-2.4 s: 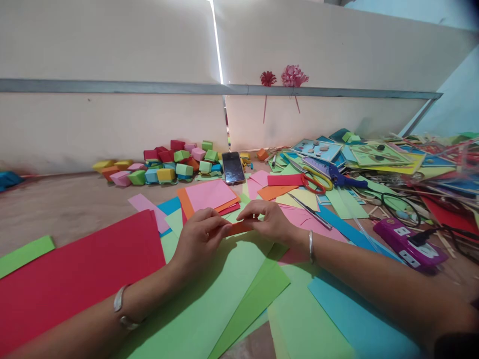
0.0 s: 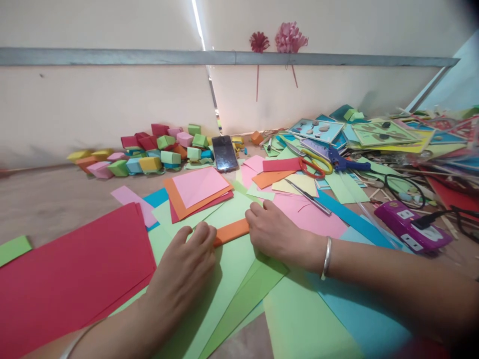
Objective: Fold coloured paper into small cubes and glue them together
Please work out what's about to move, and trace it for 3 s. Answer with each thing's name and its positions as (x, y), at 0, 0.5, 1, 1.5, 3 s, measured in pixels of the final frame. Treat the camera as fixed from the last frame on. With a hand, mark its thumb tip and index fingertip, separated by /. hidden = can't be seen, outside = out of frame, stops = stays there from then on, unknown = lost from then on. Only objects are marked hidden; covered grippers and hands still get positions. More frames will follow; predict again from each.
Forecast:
left hand: (200, 249)/(204, 256) (244, 281)/(228, 232) (238, 285)/(222, 236) (240, 284)/(222, 235) (234, 296)/(211, 242)
right hand: (255, 229)/(258, 236) (255, 231)/(259, 236) (241, 246)/(230, 232) (262, 236)/(257, 219) (255, 252)/(251, 233)

